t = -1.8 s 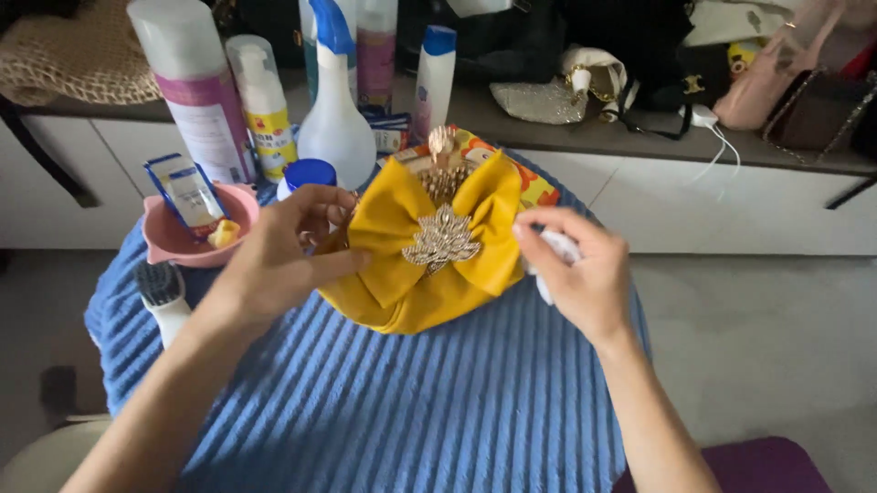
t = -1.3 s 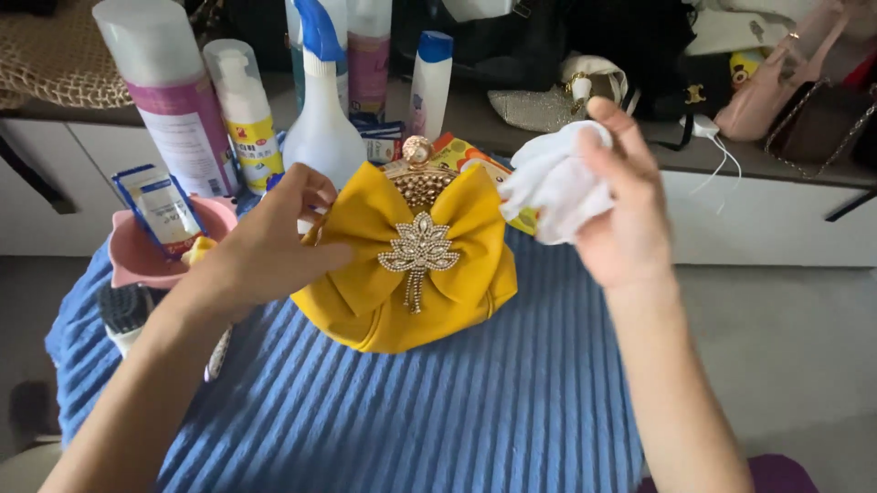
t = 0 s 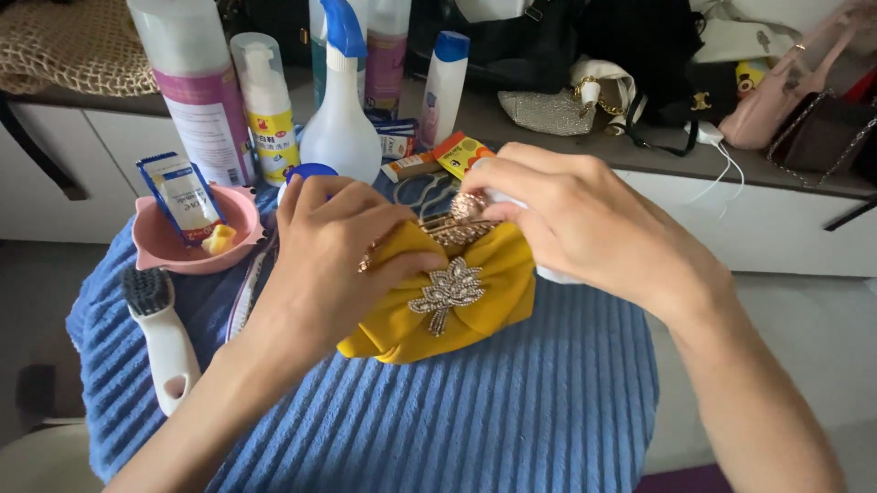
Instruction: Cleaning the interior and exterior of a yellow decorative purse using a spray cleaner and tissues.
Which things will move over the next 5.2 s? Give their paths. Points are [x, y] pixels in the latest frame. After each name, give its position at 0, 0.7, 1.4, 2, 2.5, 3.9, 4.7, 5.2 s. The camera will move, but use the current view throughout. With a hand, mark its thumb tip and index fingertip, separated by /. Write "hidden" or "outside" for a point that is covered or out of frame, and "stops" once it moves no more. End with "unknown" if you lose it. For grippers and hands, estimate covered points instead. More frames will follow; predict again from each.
yellow purse with jeweled bow: [432, 281] [429, 287] [436, 293] [448, 326] [459, 365] [427, 282] [426, 271] [424, 267]
white wet wipe: [551, 271] [510, 229] [560, 327] [572, 311] [589, 375] [549, 350] [552, 331] [524, 307]
left hand: [437, 258]/[412, 222] [432, 259]/[415, 231] [451, 331]/[469, 307] [461, 409]/[460, 409] [461, 460]/[430, 394] [450, 313]/[459, 311] [443, 311]/[456, 301] [451, 307]/[449, 308]
right hand: [516, 204]/[471, 200] [479, 224]/[475, 202] [525, 296]/[512, 268] [562, 372]/[557, 355] [557, 431]/[571, 405] [507, 252]/[508, 287] [506, 265]/[537, 262] [491, 283]/[538, 251]

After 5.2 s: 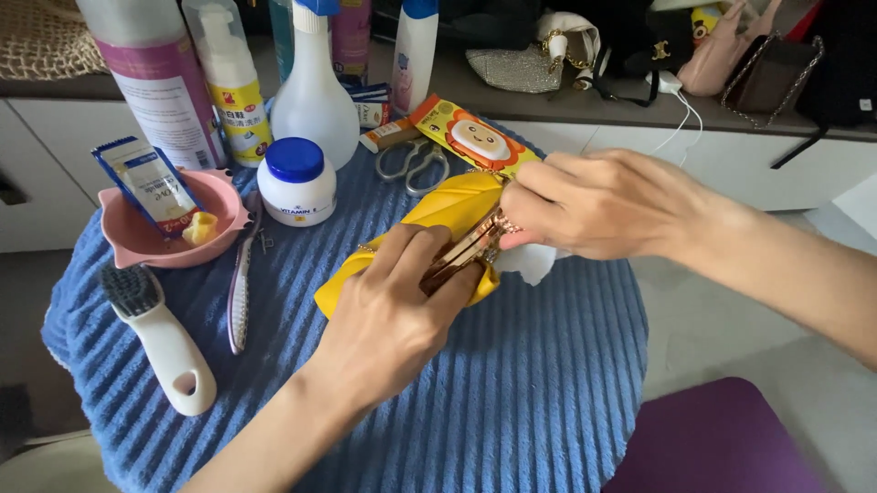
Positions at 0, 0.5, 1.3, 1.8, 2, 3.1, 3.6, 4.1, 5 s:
yellow purse with jeweled bow: [432, 233] [429, 232] [460, 280] [476, 300] [477, 298] [449, 254] [439, 246] [445, 232] [436, 213]
white wet wipe: [532, 262] [565, 309] [585, 400] [599, 431] [598, 421] [553, 298] [533, 293] [539, 250] [512, 314]
left hand: [465, 268]/[464, 269] [480, 273]/[474, 263] [513, 367]/[513, 355] [525, 402]/[519, 367] [529, 380]/[520, 356] [389, 256]/[382, 247] [375, 222]/[374, 186] [420, 204]/[406, 179] [386, 197]/[378, 185]
right hand: [497, 242]/[541, 206] [500, 196]/[554, 254] [569, 337]/[602, 358] [615, 366]/[605, 408] [616, 352]/[591, 388] [535, 250]/[552, 234] [513, 241]/[514, 230] [542, 162]/[553, 152] [515, 323]/[495, 316]

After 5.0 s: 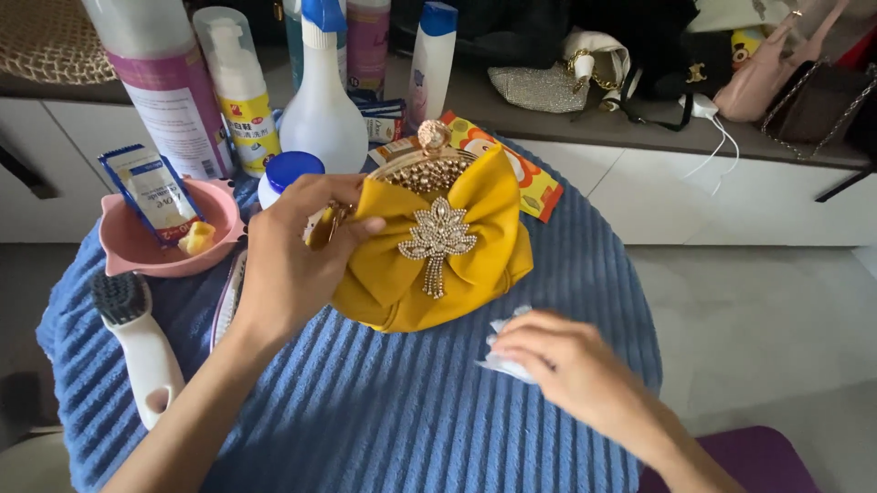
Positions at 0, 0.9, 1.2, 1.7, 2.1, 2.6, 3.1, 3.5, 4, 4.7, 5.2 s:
yellow purse with jeweled bow: [428, 240] [417, 261] [413, 264] [414, 264] [413, 264] [420, 262] [422, 265] [418, 265] [411, 275] [415, 279] [418, 278]
white wet wipe: [510, 349] [493, 257] [485, 214] [496, 230] [502, 225] [506, 222] [513, 223] [505, 233] [498, 241] [487, 253] [494, 242]
left hand: [376, 220]/[368, 207] [401, 330]/[409, 291] [405, 332]/[411, 298] [400, 321]/[409, 295] [396, 310]/[408, 287] [408, 283]/[411, 265] [395, 291]/[419, 274] [393, 283]/[417, 276] [421, 289]/[385, 251] [412, 263]/[415, 242] [408, 249]/[414, 234]
right hand: [512, 359]/[492, 349] [483, 181]/[469, 173] [462, 184]/[453, 174] [447, 177]/[457, 192] [448, 165]/[463, 186] [445, 149]/[474, 181] [436, 149]/[461, 185] [451, 169]/[465, 190] [483, 196]/[478, 204] [457, 241]/[471, 222] [458, 196]/[432, 181]

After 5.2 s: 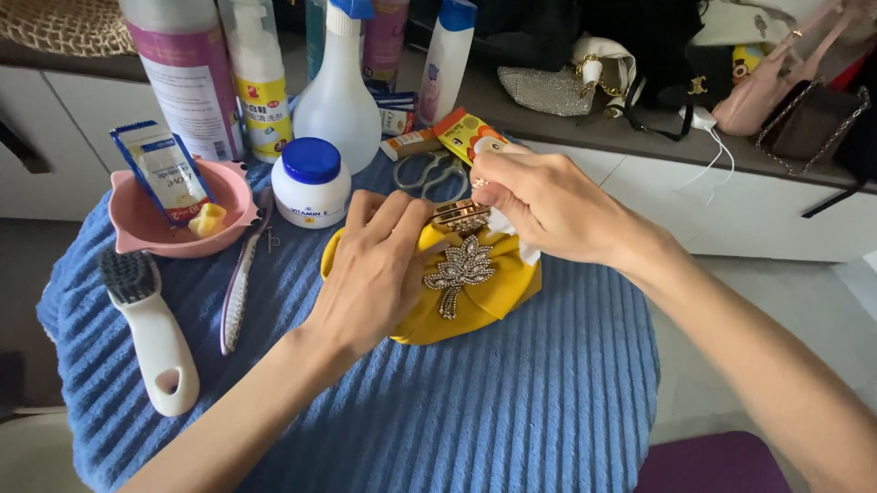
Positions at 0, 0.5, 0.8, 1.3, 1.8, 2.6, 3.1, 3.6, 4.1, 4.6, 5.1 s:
yellow purse with jeweled bow: [438, 267] [437, 265] [434, 263] [437, 252] [443, 250] [463, 265] [468, 270] [487, 303] [468, 262] stops
white wet wipe: [515, 236] [508, 225] [509, 223] [511, 199] [504, 192] [540, 185] [540, 194] [608, 199] [573, 196] [540, 208] [538, 208]
left hand: [432, 237]/[438, 223] [435, 227]/[431, 216] [439, 227]/[431, 216] [449, 206]/[434, 191] [446, 221]/[452, 206] [465, 388]/[499, 359] [471, 392]/[480, 370] [454, 406]/[499, 403] [538, 404]/[490, 317] [483, 224]/[437, 166] [481, 209]/[475, 173]
right hand: [483, 188]/[456, 172] [478, 171]/[447, 156] [473, 162]/[442, 154] [465, 147]/[445, 147] [464, 129]/[474, 155] [503, 145]/[501, 152] [487, 136]/[474, 140] [545, 207]/[527, 177] [518, 194]/[512, 179] [521, 173]/[506, 175] [513, 175]/[506, 174]

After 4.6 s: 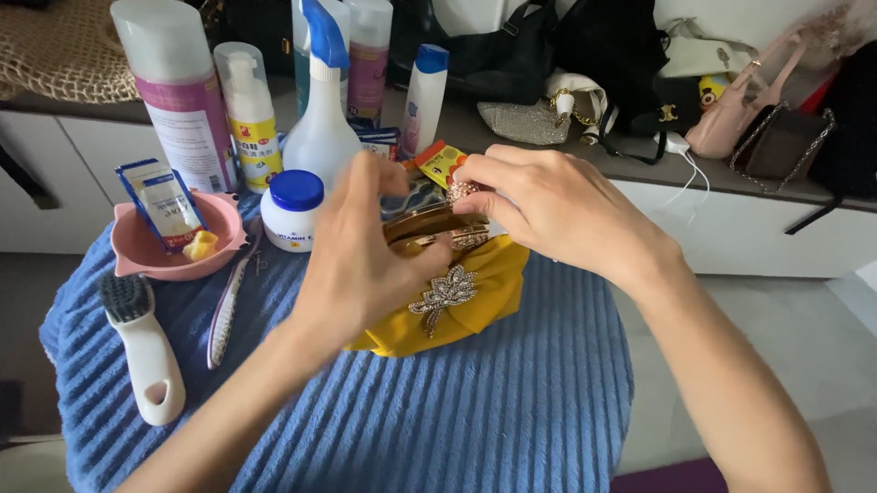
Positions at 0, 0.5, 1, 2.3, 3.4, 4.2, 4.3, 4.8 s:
yellow purse with jeweled bow: [432, 281] [431, 280] [429, 268] [428, 269] [427, 264] [435, 271] [433, 270] [429, 264]
white wet wipe: [496, 227] [495, 228] [538, 210] [547, 239] [494, 214] [550, 246] [591, 203] [529, 232]
left hand: [444, 242]/[400, 192] [444, 229]/[439, 198] [435, 252]/[398, 172] [372, 204]/[379, 215] [361, 214]/[358, 225] [375, 222]/[375, 226] [369, 225]/[370, 223] [365, 218]/[361, 223]
right hand: [476, 197]/[465, 199] [471, 199]/[466, 198] [492, 170]/[489, 166] [569, 232]/[545, 224] [499, 218]/[489, 214] [568, 234]/[529, 248] [623, 208]/[603, 201] [557, 240]/[516, 225]

